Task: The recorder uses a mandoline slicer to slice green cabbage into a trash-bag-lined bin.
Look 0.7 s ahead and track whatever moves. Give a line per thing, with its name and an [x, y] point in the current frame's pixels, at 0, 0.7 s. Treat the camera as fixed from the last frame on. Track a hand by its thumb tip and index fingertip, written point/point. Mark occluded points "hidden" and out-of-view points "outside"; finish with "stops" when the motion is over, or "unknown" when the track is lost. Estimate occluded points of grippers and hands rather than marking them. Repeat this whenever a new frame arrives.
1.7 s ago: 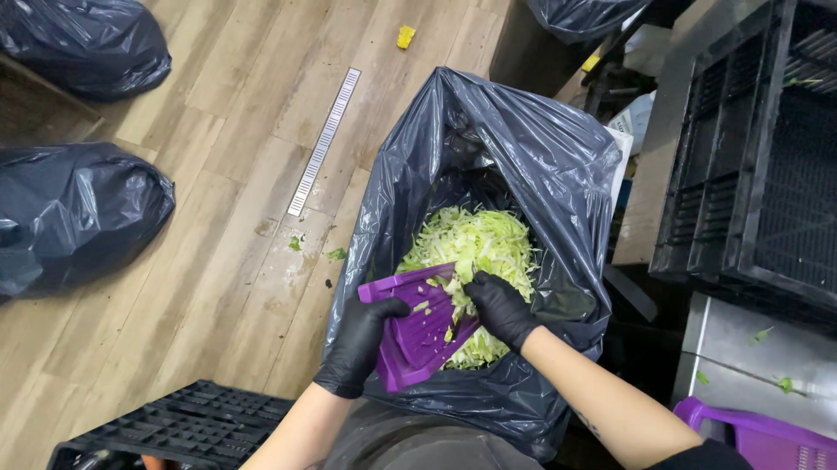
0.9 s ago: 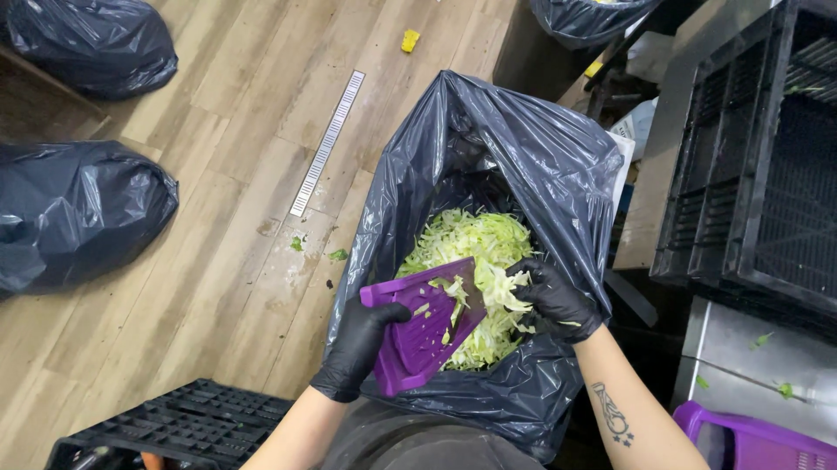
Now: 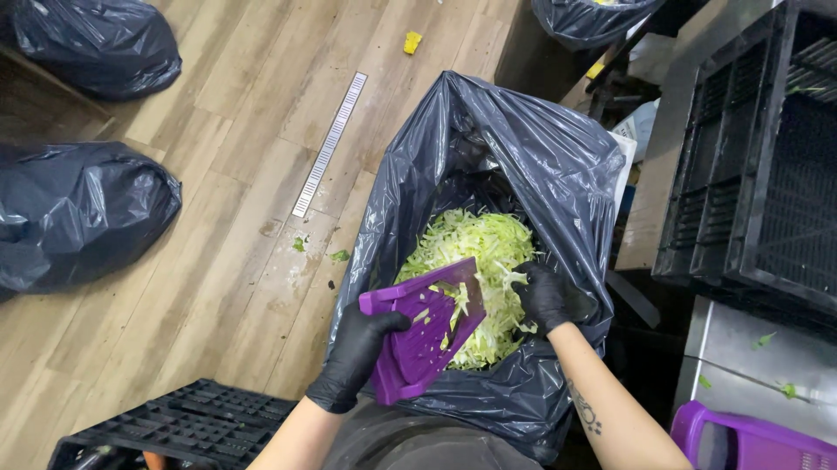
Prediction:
right hand: [510, 286]/[513, 266] [493, 294]/[493, 284]

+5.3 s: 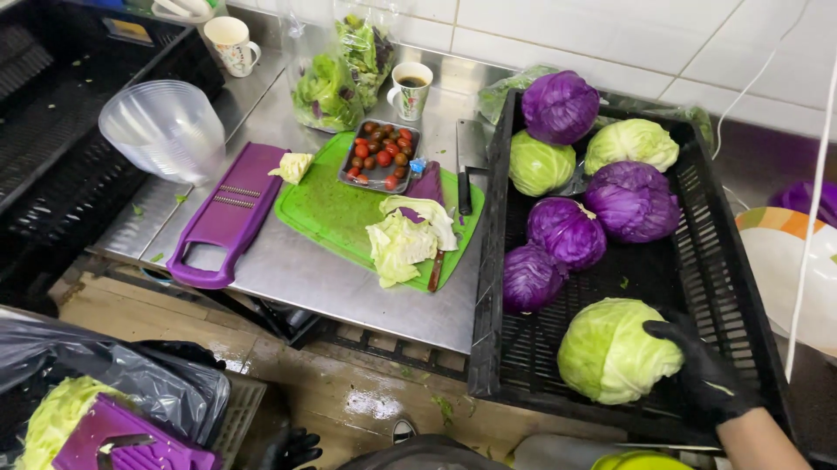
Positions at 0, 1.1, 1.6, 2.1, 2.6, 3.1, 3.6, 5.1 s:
large green cabbage head: [617, 350] [386, 305] [331, 321] [335, 331] [380, 393] [365, 406] [358, 441] [369, 454]
left hand: [287, 423]/[307, 429] [414, 409]/[320, 296] [280, 390]/[272, 303] [325, 389]/[292, 305] [314, 420]/[351, 343] [288, 381]/[330, 343] [294, 365]/[330, 333] outside/[334, 377]
right hand: [651, 332]/[643, 315] [479, 319]/[458, 268] [421, 351]/[434, 298] [365, 382]/[332, 373] [339, 345]/[336, 348] [327, 367]/[296, 339] [330, 432]/[284, 365] [427, 239]/[427, 253]

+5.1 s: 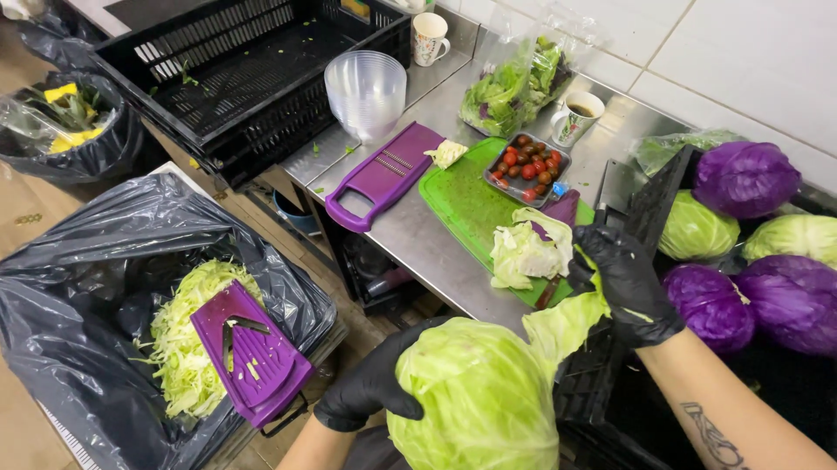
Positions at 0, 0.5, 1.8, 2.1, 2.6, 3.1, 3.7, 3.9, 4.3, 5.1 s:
purple V-blade mandoline slicer: [250, 352] [250, 352] [250, 352] [250, 352] [250, 352] [250, 352] [250, 352] [250, 352] [294, 370] [224, 427]
large green cabbage head: [476, 398] [444, 396] [381, 390] [370, 388] [286, 356] [178, 387] [271, 330] [315, 272] [345, 221] [289, 236]
torn outer cabbage leaf: [570, 320] [523, 206] [475, 269] [475, 269] [475, 269] [475, 269] [475, 269] [475, 269] hidden hidden
left hand: [421, 414]/[457, 323] [385, 412]/[417, 328] unknown
right hand: [580, 235]/[574, 249] [539, 181]/[544, 177] [560, 198]/[581, 182] [474, 274]/[463, 226] [321, 343]/[326, 311] [198, 362]/[210, 306] [295, 307]/[287, 303] [332, 271]/[321, 270] [385, 251]/[371, 250] [315, 253]/[309, 241]

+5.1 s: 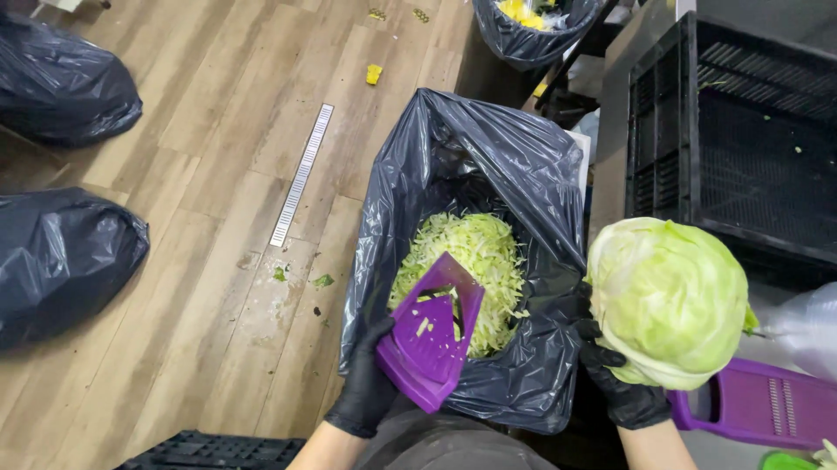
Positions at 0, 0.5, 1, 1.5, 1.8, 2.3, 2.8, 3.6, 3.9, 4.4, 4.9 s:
purple V-blade mandoline slicer: [433, 330] [450, 320] [467, 309] [472, 302] [468, 297] [470, 301] stops
large green cabbage head: [667, 303] [505, 286] [489, 230] [482, 220] [517, 263] [513, 256] [504, 243] [500, 249] [509, 253] [495, 246] [492, 234]
left hand: [387, 324]/[404, 316] [415, 302]/[439, 298] [430, 291]/[451, 290] [442, 289]/[458, 292] [445, 283]/[458, 288] [451, 281]/[463, 290] [450, 287]/[463, 292] [456, 287]/[469, 292] [454, 287]/[468, 289] stops
right hand: [678, 355]/[666, 321] [510, 293]/[537, 263] [485, 231]/[513, 212] [474, 215]/[497, 200] [512, 252]/[516, 232] [508, 247]/[508, 232] [499, 237]/[511, 221] [495, 250]/[520, 226] [502, 249]/[520, 222] [488, 242]/[516, 218] [482, 232]/[507, 216]

